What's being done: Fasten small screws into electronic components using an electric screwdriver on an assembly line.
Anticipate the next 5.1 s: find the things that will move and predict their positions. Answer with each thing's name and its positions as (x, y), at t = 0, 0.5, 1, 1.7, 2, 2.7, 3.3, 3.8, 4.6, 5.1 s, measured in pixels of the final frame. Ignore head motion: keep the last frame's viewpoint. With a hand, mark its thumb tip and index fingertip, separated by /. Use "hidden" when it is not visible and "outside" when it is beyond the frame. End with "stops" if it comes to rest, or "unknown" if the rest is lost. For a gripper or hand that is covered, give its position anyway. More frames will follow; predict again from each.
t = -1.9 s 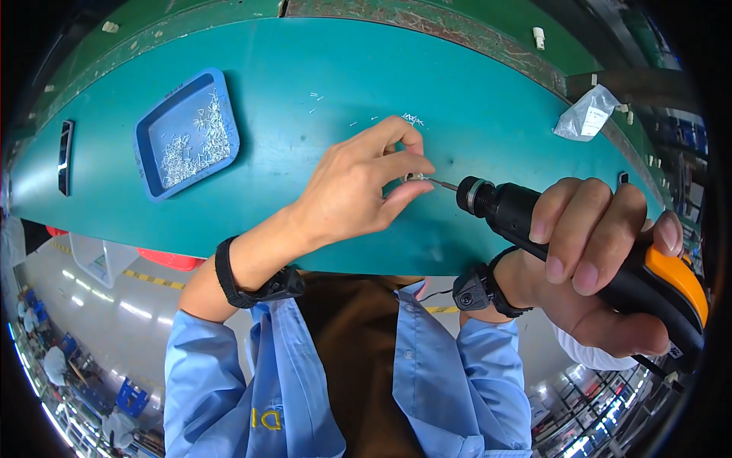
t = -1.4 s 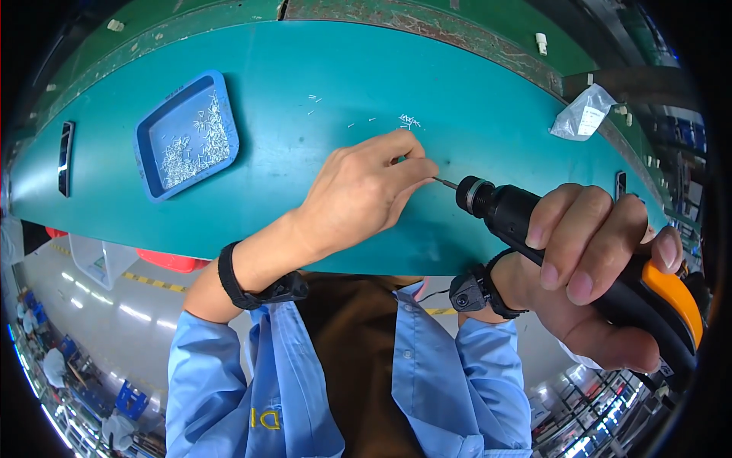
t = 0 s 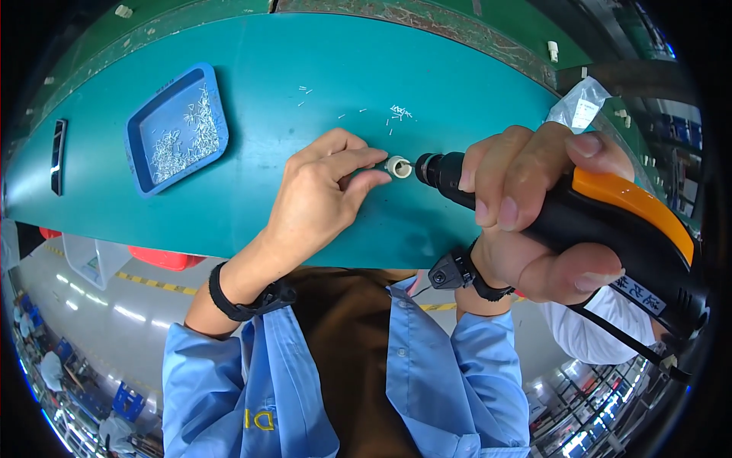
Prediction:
black and orange electric screwdriver: (560, 218) (554, 202) (548, 199) (579, 242) (568, 235) (571, 241) (558, 229) (543, 221) (645, 242) (600, 153)
small white cylindrical component: (400, 167) (402, 169) (401, 165) (400, 165) (400, 165) (400, 165) (401, 170) (400, 170) (406, 128) outside
left hand: (381, 180)/(379, 161) (401, 185)/(393, 156) (401, 179)/(394, 158) (369, 166)/(369, 157) (395, 178)/(389, 166) (400, 184)/(396, 161) (403, 181)/(398, 161) (403, 181)/(398, 162) (404, 149)/(400, 123) outside
right hand: (604, 318)/(587, 126) (584, 262)/(535, 90) (591, 281)/(544, 100) (628, 366)/(671, 228) (617, 367)/(655, 216) (617, 371)/(659, 217) (602, 335)/(599, 158) (590, 311)/(555, 126) (668, 291)/(677, 204) (581, 116)/(586, 103)

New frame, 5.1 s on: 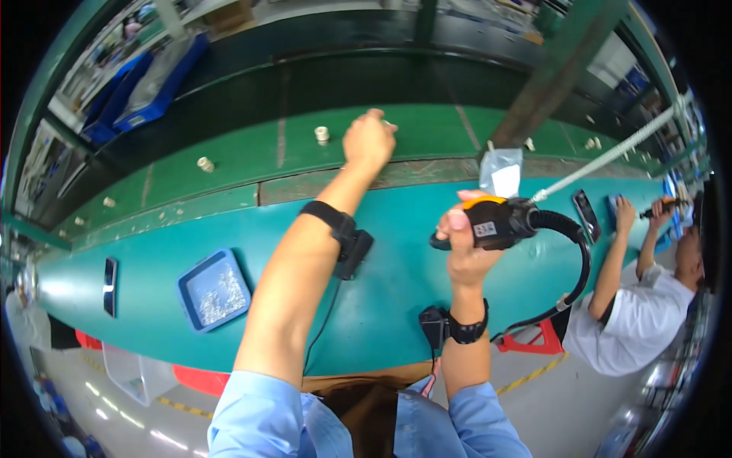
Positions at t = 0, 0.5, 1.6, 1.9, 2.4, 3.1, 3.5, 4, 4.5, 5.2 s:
black and orange electric screwdriver: (489, 224) (486, 227) (460, 241) (464, 242) (457, 246) (449, 256) (426, 241) (450, 250) (449, 257) (424, 283)
small white cylindrical component: (388, 125) (407, 160) stops
small white cylindrical component: (206, 165) hidden (366, 309) (369, 309) (362, 308) stops
left hand: (393, 128)/(380, 116) (232, 153)/(222, 147) (366, 313)/(370, 301) (372, 317)/(375, 301) (366, 300)/(349, 260) (326, 266)/(308, 238) (337, 251)/(336, 239) (355, 258)/(355, 242) (358, 258)/(362, 245) (360, 270)/(359, 261)
right hand: (457, 210)/(466, 193) (464, 212)/(472, 192) (460, 236)/(448, 198) (459, 233)/(447, 197) (451, 240)/(437, 201) (447, 261)/(426, 211) (421, 241)/(408, 202) (515, 263)/(481, 212) (518, 283)/(480, 220) (491, 330)/(451, 240)

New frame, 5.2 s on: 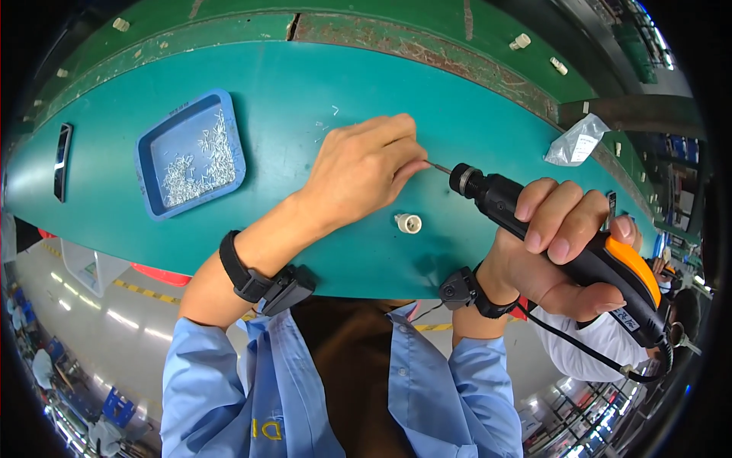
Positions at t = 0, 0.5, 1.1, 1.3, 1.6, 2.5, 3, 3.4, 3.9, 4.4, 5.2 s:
black and orange electric screwdriver: (560, 240) (576, 275) (542, 267) (539, 273) (538, 275) (569, 277) (551, 168) (568, 195) (570, 211) (570, 223) (563, 229)
left hand: (417, 167)/(423, 154) (409, 240)/(427, 201) (407, 238)/(414, 216) (406, 238)/(414, 214) (407, 239)/(413, 214) (411, 231)/(418, 215) (418, 216)/(427, 184) (411, 157)/(413, 134) (405, 146)/(407, 140) (408, 156)/(409, 148) (418, 168)/(411, 160)
right hand: (609, 332)/(641, 224) (627, 380)/(653, 259) (588, 399)/(606, 231) (572, 389)/(594, 233) (556, 387)/(585, 246) (621, 372)/(638, 266) (581, 176)/(554, 107) (609, 223)/(592, 136) (604, 251)/(597, 154) (602, 294)/(610, 174) (612, 323)/(623, 202)

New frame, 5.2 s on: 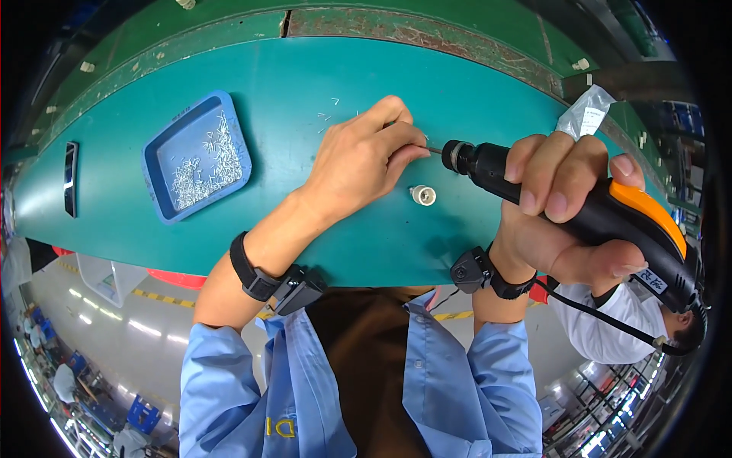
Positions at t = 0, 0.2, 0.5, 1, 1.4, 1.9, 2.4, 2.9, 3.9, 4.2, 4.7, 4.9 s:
black and orange electric screwdriver: (572, 200) (572, 204) (581, 197) (579, 242) (557, 241) (550, 238) (537, 240) (600, 204) (576, 166) (583, 170) (579, 174) (575, 175)
small white cylindrical component: (423, 195) (423, 195) (423, 195) (424, 200) (422, 199) (423, 195) (425, 192) (424, 193) outside outside (514, 6) (514, 6)
small white cylindrical component: (185, 2) (185, 2) (185, 2) (185, 2) (185, 2) (185, 2) (185, 2) (185, 2) (185, 2) (185, 2) outside outside
left hand: (422, 153)/(415, 146) (421, 157)/(422, 144) (425, 185)/(417, 143) (418, 221)/(431, 188) (417, 209)/(417, 188) unknown
right hand: (631, 299)/(630, 166) (632, 305)/(629, 170) (640, 297)/(641, 145) (640, 362)/(655, 213) (604, 381)/(610, 212) (590, 358)/(589, 187) (582, 342)/(556, 209) (641, 271)/(635, 170) (546, 143)/(554, 110) (562, 147)/(567, 115) (549, 150)/(568, 119) (549, 155)/(565, 121)

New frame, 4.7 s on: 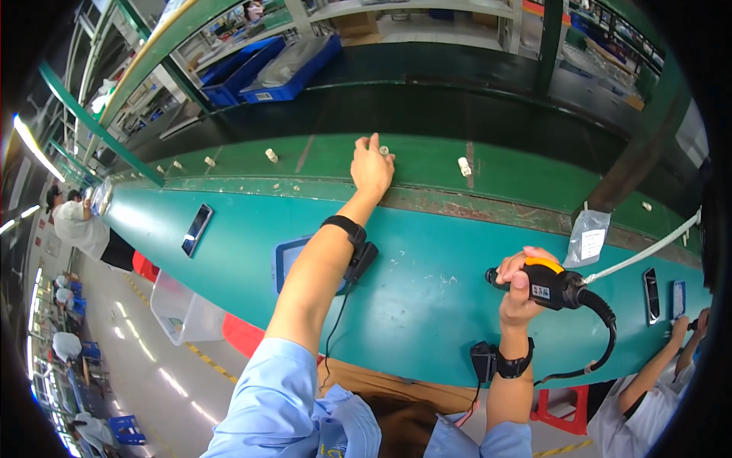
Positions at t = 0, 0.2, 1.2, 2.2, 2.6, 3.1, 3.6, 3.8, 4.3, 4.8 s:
black and orange electric screwdriver: (540, 283) (537, 284) (547, 284) (524, 295) (520, 287) (520, 283) (527, 292) (533, 289) (531, 293) (531, 296)
small white cylindrical component: (384, 151) (389, 150) hidden (442, 319) stops
left hand: (385, 154)/(375, 137) (394, 158)/(388, 145) (444, 322)/(453, 308) (417, 285)/(410, 254) (433, 279)/(438, 263) (450, 279)/(454, 270) (457, 280)/(453, 277) (454, 275)/(452, 273) (453, 277)/(451, 274) (461, 295)/(455, 289)
right hand: (511, 272)/(531, 248) (511, 275)/(530, 250) (533, 271)/(542, 243) (531, 295)/(523, 254) (520, 281)/(515, 248) (544, 290)/(536, 250) (549, 296)/(542, 259) (553, 294)/(549, 257) (556, 302)/(551, 261) unknown

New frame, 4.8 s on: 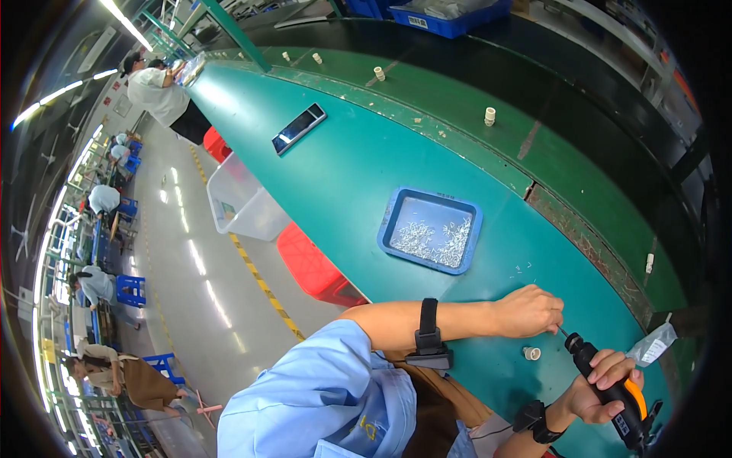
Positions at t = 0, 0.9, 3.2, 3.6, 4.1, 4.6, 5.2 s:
black and orange electric screwdriver: (615, 383) (620, 395) (601, 391) (619, 340) (613, 389) (600, 405) (591, 416)
left hand: (552, 333)/(549, 324) (521, 355)/(539, 320) (526, 354)/(532, 343) (524, 359)/(533, 344) (530, 341)/(542, 319) (528, 340)/(536, 334) (521, 358)/(532, 344)

